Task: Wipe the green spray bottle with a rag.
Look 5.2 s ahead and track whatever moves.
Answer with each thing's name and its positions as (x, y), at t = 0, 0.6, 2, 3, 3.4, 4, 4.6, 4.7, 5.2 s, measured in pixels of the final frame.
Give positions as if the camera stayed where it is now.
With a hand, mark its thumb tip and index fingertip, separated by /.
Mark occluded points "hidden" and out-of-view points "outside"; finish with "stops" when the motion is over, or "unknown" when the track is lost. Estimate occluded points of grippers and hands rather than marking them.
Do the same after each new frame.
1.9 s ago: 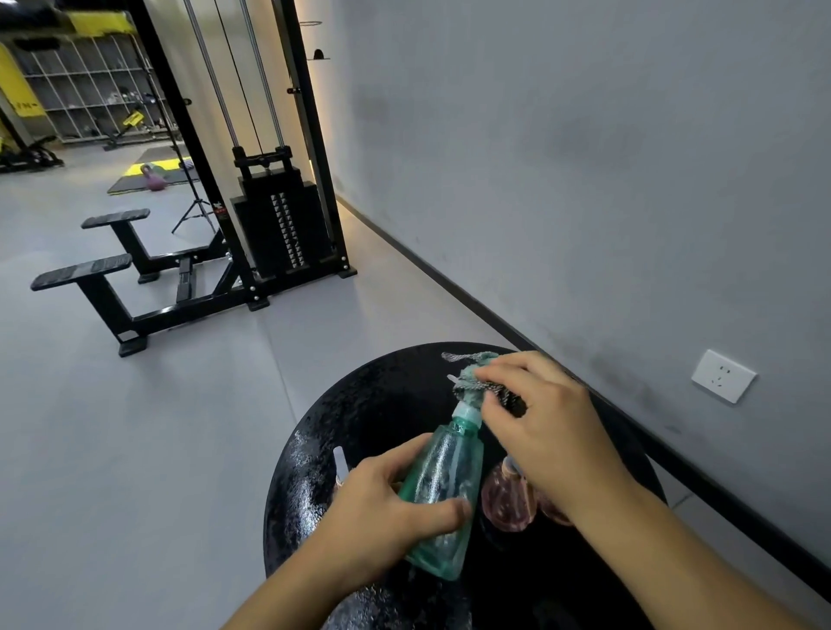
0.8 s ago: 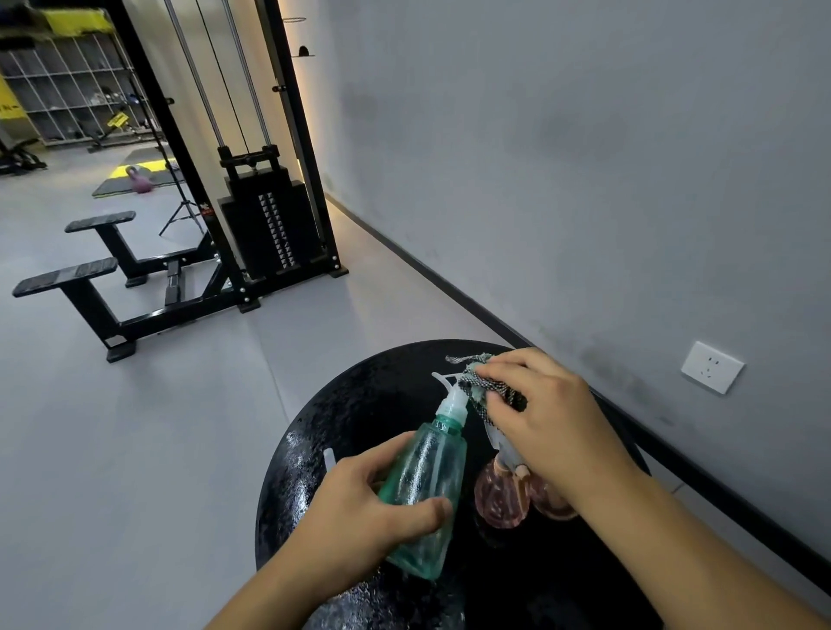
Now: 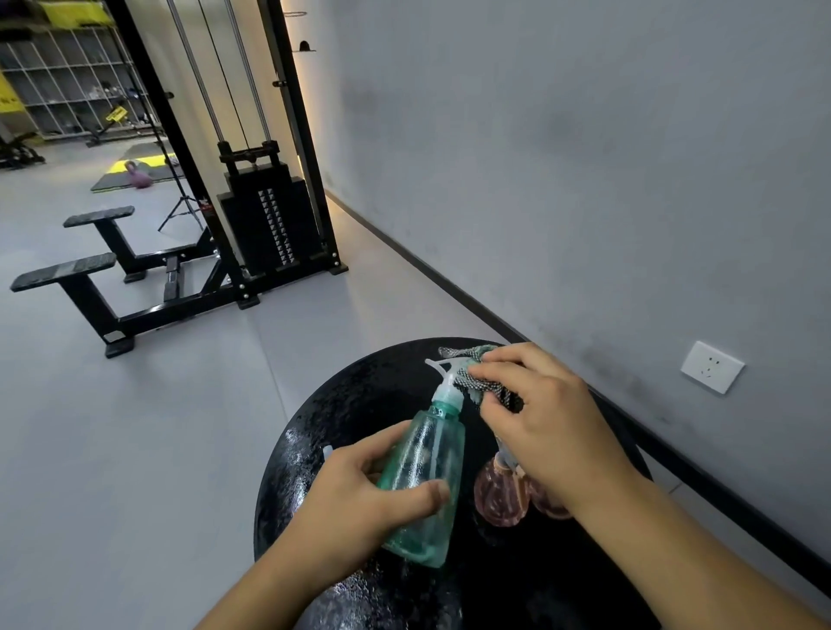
green spray bottle: (427, 470) (417, 450) (385, 432) (385, 431) (388, 429) (392, 438) (360, 420) (353, 417) (363, 414)
patterned rag: (483, 378) (479, 403) (486, 385) (480, 385) (488, 383) (458, 400) (509, 377) (504, 382) (496, 388)
left hand: (448, 492)/(446, 428) (437, 476)/(436, 416) (383, 478)/(386, 393) (380, 477)/(391, 395) (380, 479)/(394, 397) (387, 487)/(401, 402) (374, 459)/(368, 382) (363, 449)/(362, 382) (404, 444)/(355, 395)
right hand: (490, 394)/(469, 370) (481, 416)/(461, 395) (484, 397)/(467, 368) (480, 399)/(462, 367) (486, 391)/(471, 361) (462, 413)/(442, 385) (510, 385)/(496, 362) (505, 390)/(491, 368) (498, 398)/(484, 376)

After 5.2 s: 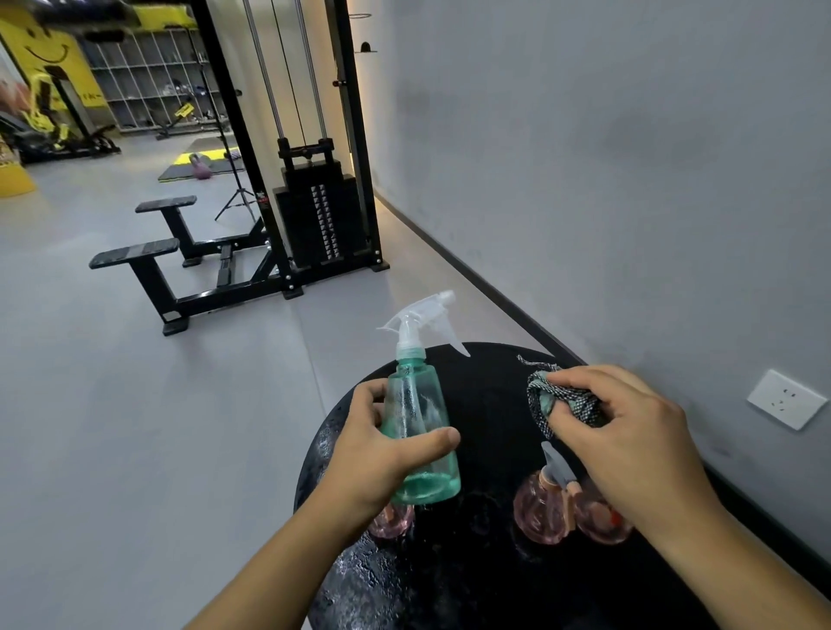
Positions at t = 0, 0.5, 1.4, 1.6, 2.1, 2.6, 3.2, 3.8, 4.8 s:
green spray bottle: (418, 413) (418, 406) (432, 415) (432, 418) (495, 469) (498, 472) (504, 478) (497, 475) (501, 486)
patterned rag: (560, 400) (562, 400) (559, 400) (562, 398) (569, 376) (572, 383) (561, 377) (574, 386) (558, 386)
left hand: (460, 448)/(410, 393) (412, 413)/(427, 393) (433, 428)/(445, 407) (447, 453)/(439, 414) (498, 507)/(494, 418) (494, 503)/(505, 427) (500, 511)/(519, 435) (500, 509)/(505, 428) (504, 525)/(502, 439)
right hand: (560, 411)/(548, 386) (562, 410)/(550, 387) (559, 411)/(548, 386) (562, 408)/(551, 383) (566, 389)/(560, 354) (570, 397)/(558, 367) (568, 388)/(558, 359) (570, 394)/(561, 368) (560, 399)/(550, 370)

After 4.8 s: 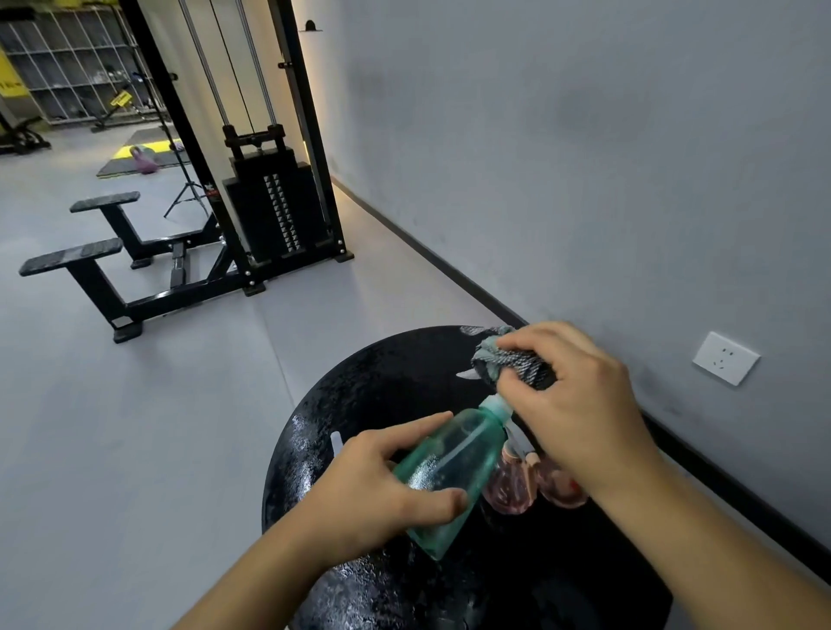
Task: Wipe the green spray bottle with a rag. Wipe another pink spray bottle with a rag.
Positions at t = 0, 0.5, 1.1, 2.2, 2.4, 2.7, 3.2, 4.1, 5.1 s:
green spray bottle: (457, 464) (445, 462) (432, 432) (447, 473) (456, 506) (479, 522) (458, 476) (420, 468) (421, 477)
patterned rag: (506, 361) (485, 374) (511, 367) (572, 424) (605, 491) (614, 514) (615, 490) (603, 487) (623, 491)
left hand: (460, 501)/(456, 418) (459, 500)/(450, 400) (437, 473)/(431, 396) (482, 518)/(436, 432) (499, 549)/(443, 465) (514, 552)/(467, 502) (485, 491)/(443, 470) (450, 483)/(408, 464) (505, 513)/(504, 496)
right hand: (509, 374)/(498, 346) (492, 389)/(475, 363) (506, 378)/(498, 352) (573, 432)/(563, 405) (605, 500)/(594, 469) (617, 529)/(601, 497) (615, 499)/(605, 469) (602, 491)/(593, 465) (637, 509)/(617, 478)

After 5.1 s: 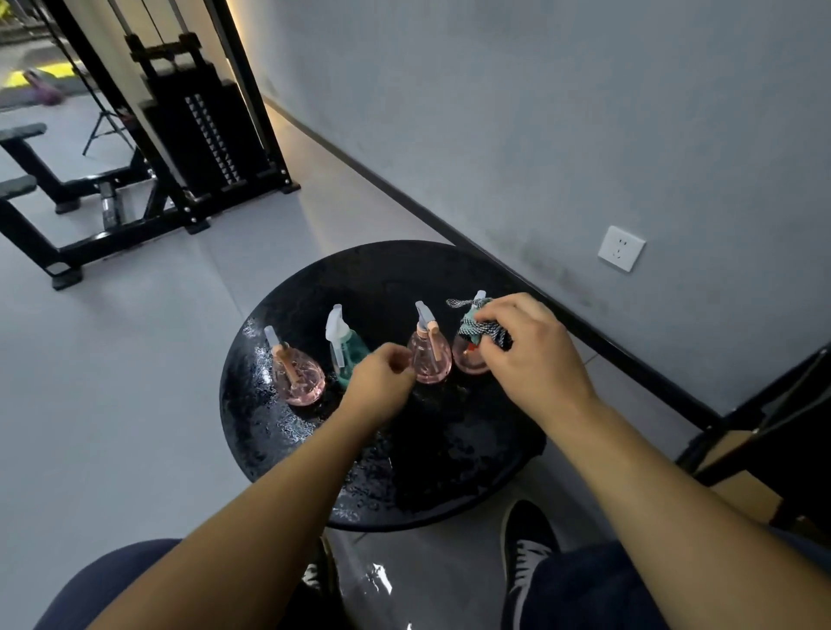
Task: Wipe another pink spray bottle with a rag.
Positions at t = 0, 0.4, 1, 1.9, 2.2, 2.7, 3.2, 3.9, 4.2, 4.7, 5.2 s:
patterned rag: (482, 327) (496, 325) (493, 326) (489, 305) (445, 287) (312, 239) (286, 257) (292, 251) (315, 253) (316, 249) (334, 248)
pink spray bottle with grey head: (430, 351) (430, 352) (427, 359) (410, 320) (366, 281) (304, 289) (285, 286) (290, 275) (297, 266) (298, 260) (303, 260)
left hand: (411, 369)/(412, 358) (423, 345)/(419, 312) (430, 344)/(426, 328) (378, 279)/(391, 286) (300, 238)/(330, 257) (230, 250)/(268, 266) (241, 241)/(271, 261) (245, 236)/(280, 254) (243, 229)/(280, 249) stops
right hand: (491, 338)/(479, 319) (504, 337)/(491, 317) (497, 338)/(487, 319) (496, 316)/(483, 296) (449, 299)/(434, 276) (318, 248)/(300, 226) (296, 262)/(278, 249) (299, 265)/(285, 245) (316, 254)/(305, 233) (321, 250)/(306, 230) (332, 252)/(320, 233)

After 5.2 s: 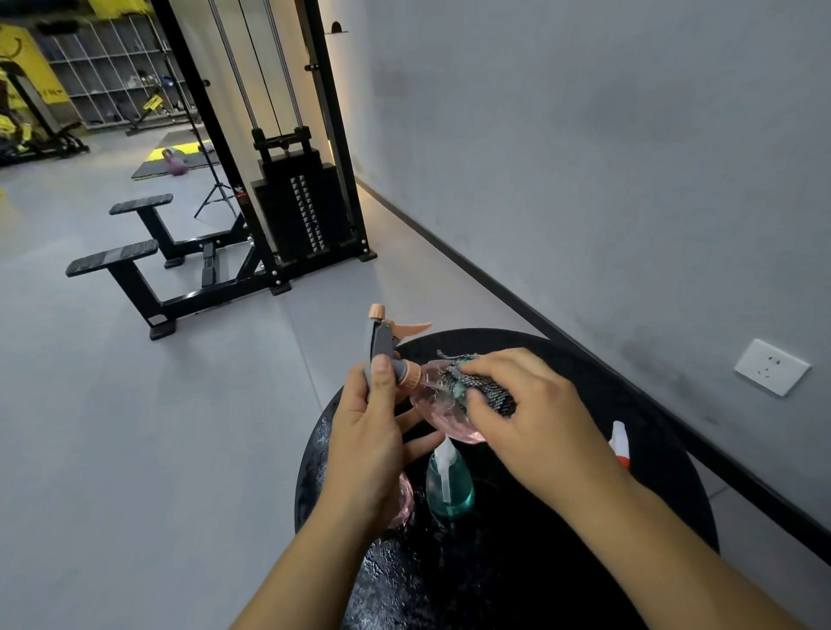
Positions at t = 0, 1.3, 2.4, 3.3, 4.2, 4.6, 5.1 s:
patterned rag: (478, 386) (487, 393) (472, 390) (506, 380) (478, 391) (491, 395) (483, 405)
left hand: (387, 356)/(413, 377) (378, 360)/(395, 381) (386, 360)/(409, 375) (395, 362)/(415, 370) (391, 360)/(414, 367) (385, 357)/(411, 369) (390, 359)/(384, 365)
right hand: (477, 391)/(462, 365) (478, 402)/(468, 376) (469, 394)/(458, 363) (501, 371)/(489, 350) (476, 393)/(459, 366) (484, 393)/(472, 368) (472, 410)/(459, 385)

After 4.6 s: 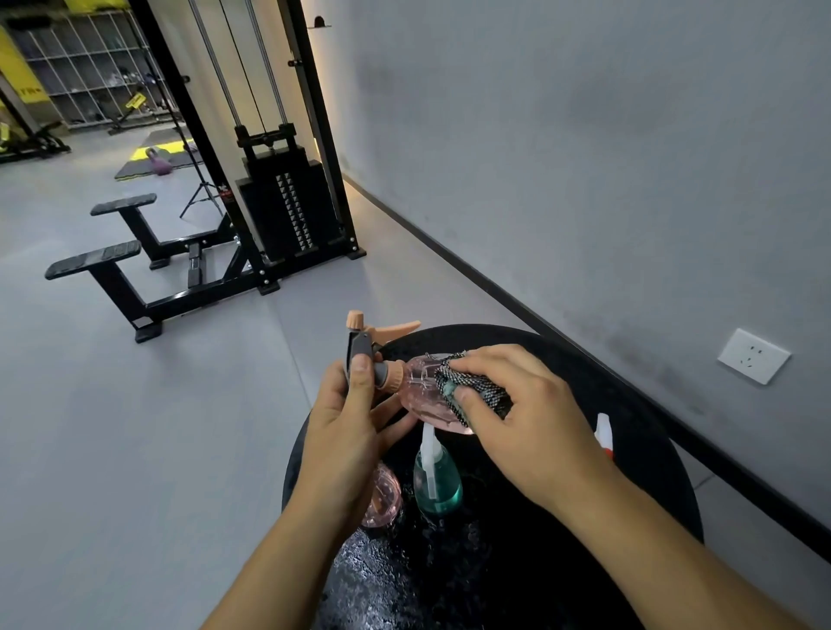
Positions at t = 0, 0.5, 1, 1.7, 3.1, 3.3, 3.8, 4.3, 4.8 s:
patterned rag: (471, 390) (463, 401) (477, 393) (494, 384) (502, 384) (492, 384) (485, 390) (509, 381) (512, 383)
pink spray bottle with grey head: (427, 388) (411, 391) (416, 392) (429, 385) (444, 382) (442, 383) (437, 380) stops
left hand: (363, 354)/(390, 365) (369, 356)/(364, 363) (380, 364)/(387, 366) (385, 363)/(398, 362) (399, 362)/(412, 365) (399, 363)/(405, 361) (397, 365)/(400, 365) (389, 366)/(392, 363) (380, 358)/(395, 360)
right hand: (464, 389)/(452, 363) (452, 406)/(438, 381) (470, 388)/(459, 364) (491, 379)/(479, 354) (498, 379)/(485, 361) (486, 384)/(472, 366) (483, 397)/(466, 373) (503, 380)/(488, 355) (505, 376)/(492, 351)

